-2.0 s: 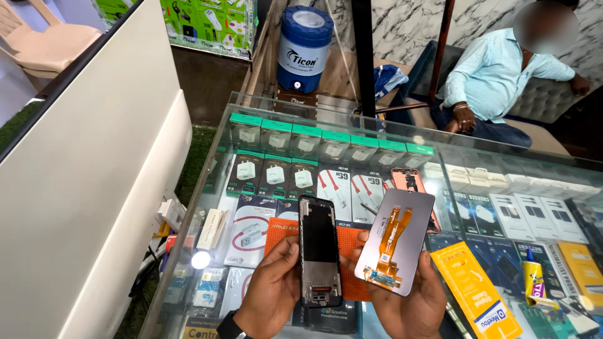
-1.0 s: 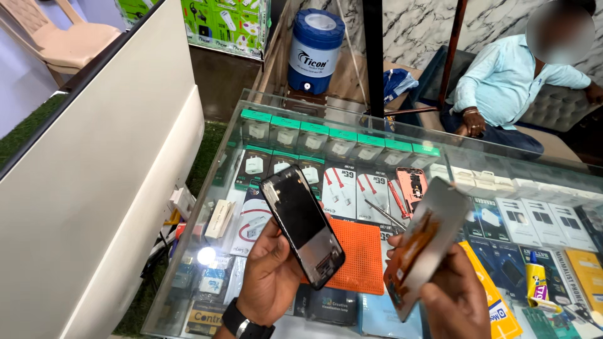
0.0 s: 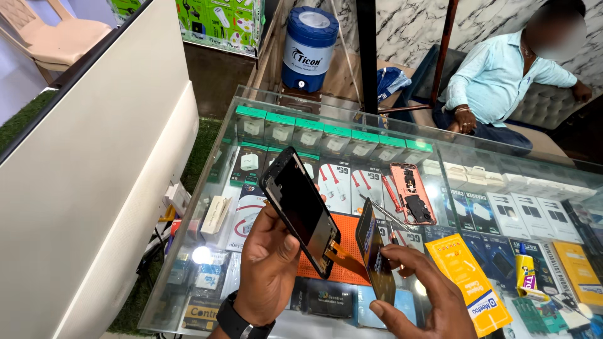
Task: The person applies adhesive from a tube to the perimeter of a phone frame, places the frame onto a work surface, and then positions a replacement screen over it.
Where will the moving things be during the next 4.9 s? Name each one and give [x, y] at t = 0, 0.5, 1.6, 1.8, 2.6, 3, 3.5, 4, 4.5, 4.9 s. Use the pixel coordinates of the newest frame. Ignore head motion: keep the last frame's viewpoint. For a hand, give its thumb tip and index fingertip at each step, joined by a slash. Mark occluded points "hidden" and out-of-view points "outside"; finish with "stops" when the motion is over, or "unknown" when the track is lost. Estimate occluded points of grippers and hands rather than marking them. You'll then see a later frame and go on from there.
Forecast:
black phone frame: [300, 213] [304, 221] [313, 232] [309, 233] [320, 244] [322, 240] [319, 240] [287, 229] [317, 235] [313, 239]
replacement phone screen with orange flex cable: [375, 256] [374, 255] [368, 235] [361, 238] [366, 241] [359, 239] [366, 239] [465, 225] [445, 248] [438, 248]
left hand: [295, 235]/[297, 202] [300, 242]/[302, 216] [311, 250]/[306, 211] [312, 253]/[302, 206] [321, 261]/[308, 206] [325, 250]/[311, 207] [319, 247]/[309, 207] [276, 230]/[279, 210] [292, 221]/[309, 227] [283, 220]/[306, 229]
right hand: [377, 305]/[388, 252] [380, 305]/[388, 249] [370, 270]/[375, 220] [366, 280]/[373, 224] [371, 279]/[372, 232] [365, 277]/[368, 229] [375, 277]/[379, 234] [461, 269]/[471, 233] [448, 279]/[444, 248] [441, 275]/[439, 246]

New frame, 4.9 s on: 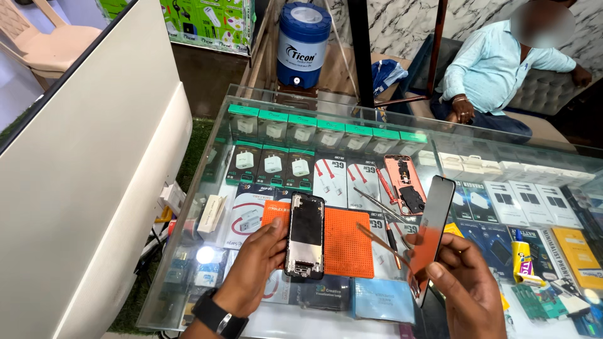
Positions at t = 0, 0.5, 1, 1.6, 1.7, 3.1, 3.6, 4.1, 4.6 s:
replacement phone screen with orange flex cable: [431, 240] [390, 226] [383, 187] [390, 192] [399, 193] [368, 231] [359, 232] [362, 233] [364, 232]
left hand: [276, 218]/[300, 226] [300, 246]/[301, 220] [359, 257]/[360, 210] [356, 259]/[349, 214] [331, 251]/[308, 195] [345, 271]/[349, 263] [338, 270]/[338, 268] [329, 274]/[337, 256] [330, 281]/[339, 264]
right hand: [434, 267]/[432, 238] [410, 243]/[389, 219] [401, 204]/[367, 180] [406, 209]/[379, 182] [416, 210]/[388, 179] [383, 252]/[357, 220] [374, 257]/[358, 227] [379, 255]/[356, 218] [380, 254]/[355, 218]

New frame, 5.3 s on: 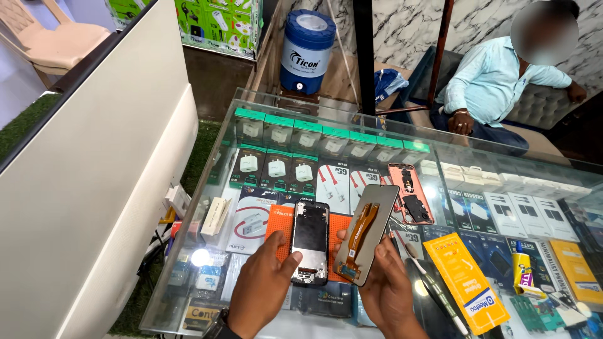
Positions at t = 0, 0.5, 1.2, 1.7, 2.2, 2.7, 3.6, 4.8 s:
black phone frame: [310, 243] [312, 241] [319, 237] [319, 238] [317, 237] [293, 211] [294, 206] [315, 226]
replacement phone screen with orange flex cable: [367, 234] [369, 232] [375, 232] [378, 233] [382, 236] [396, 231] [372, 241] [351, 224]
left hand: [298, 254]/[277, 235] [285, 232]/[291, 234] [298, 233]/[304, 241] [302, 235]/[309, 237] [296, 240]/[312, 228] [286, 237]/[291, 191] [293, 238]/[295, 194] [321, 257]/[320, 213]
right hand: [381, 246]/[362, 224] [385, 242]/[361, 223] [397, 241]/[367, 221] [401, 244]/[369, 224] [406, 250]/[375, 222] [393, 267]/[408, 217] [373, 293]/[403, 235] [356, 266]/[371, 207]

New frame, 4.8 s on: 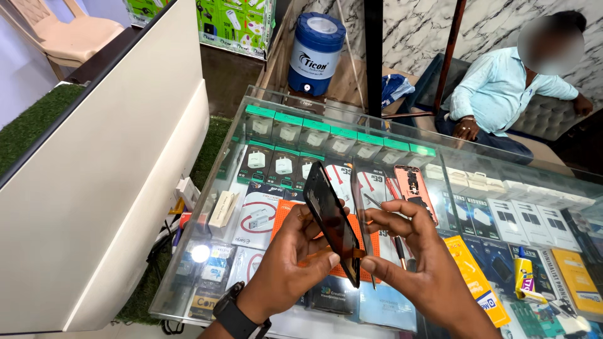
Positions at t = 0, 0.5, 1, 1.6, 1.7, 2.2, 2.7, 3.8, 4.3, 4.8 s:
replacement phone screen with orange flex cable: [363, 224] [354, 221] [349, 221] [345, 221] [345, 222] [344, 223] stops
right hand: [366, 266]/[383, 209] [360, 258]/[377, 205] [357, 259]/[377, 205] [354, 262]/[374, 209] [353, 264]/[372, 210] [352, 266]/[372, 212] [352, 265]/[373, 208] [350, 265]/[371, 213] [350, 264]/[372, 217] [347, 268]/[366, 225]

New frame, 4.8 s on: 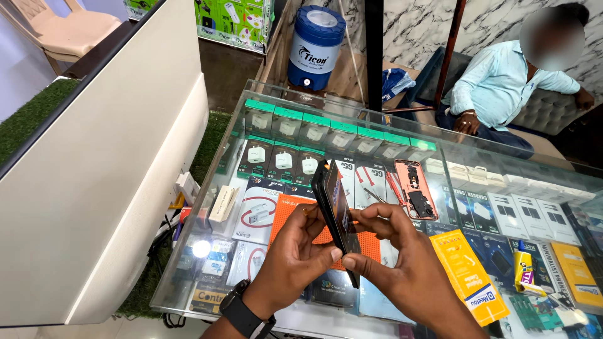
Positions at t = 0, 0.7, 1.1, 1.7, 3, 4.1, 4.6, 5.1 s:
black phone frame: [331, 223] [331, 231] [332, 236] [331, 242] hidden hidden hidden hidden
replacement phone screen with orange flex cable: [341, 221] [338, 229] [338, 234] [337, 238] [334, 241] [336, 227] [327, 225] [323, 229]
left hand: [337, 250]/[333, 212] [335, 257]/[333, 216] [334, 263]/[334, 224] [331, 266]/[333, 227] [285, 224]/[315, 235] [283, 216]/[313, 220] [302, 218]/[308, 219] [325, 236]/[320, 213]
right hand: [345, 262]/[365, 219] [340, 270]/[358, 224] [341, 276]/[351, 234] [340, 281]/[351, 244] [344, 288]/[351, 245] [376, 243]/[372, 239] [371, 247]/[370, 237] [367, 257]/[370, 247]

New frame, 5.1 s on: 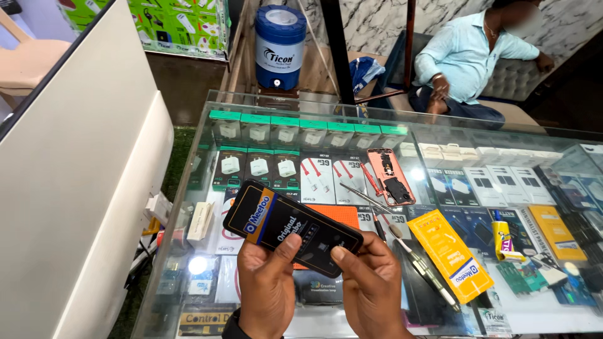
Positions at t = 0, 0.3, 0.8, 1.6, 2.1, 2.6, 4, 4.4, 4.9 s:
replacement phone screen with orange flex cable: [293, 230] [292, 238] [290, 243] [283, 210] [266, 204] [265, 197] [270, 194] [266, 196] [280, 206]
left hand: [294, 237]/[288, 214] [290, 246]/[283, 217] [297, 254]/[289, 228] [285, 216]/[279, 201] [269, 210]/[263, 193] [268, 203]/[264, 189] [279, 196]/[269, 182] [274, 197]/[263, 185] [288, 212]/[280, 195]
right hand: [340, 251]/[343, 240] [339, 274]/[350, 267] [338, 283]/[351, 266] [361, 270]/[342, 243] [350, 257]/[348, 223] [338, 264]/[341, 255] [310, 289]/[312, 249] [312, 300]/[312, 267] [323, 274]/[329, 241]

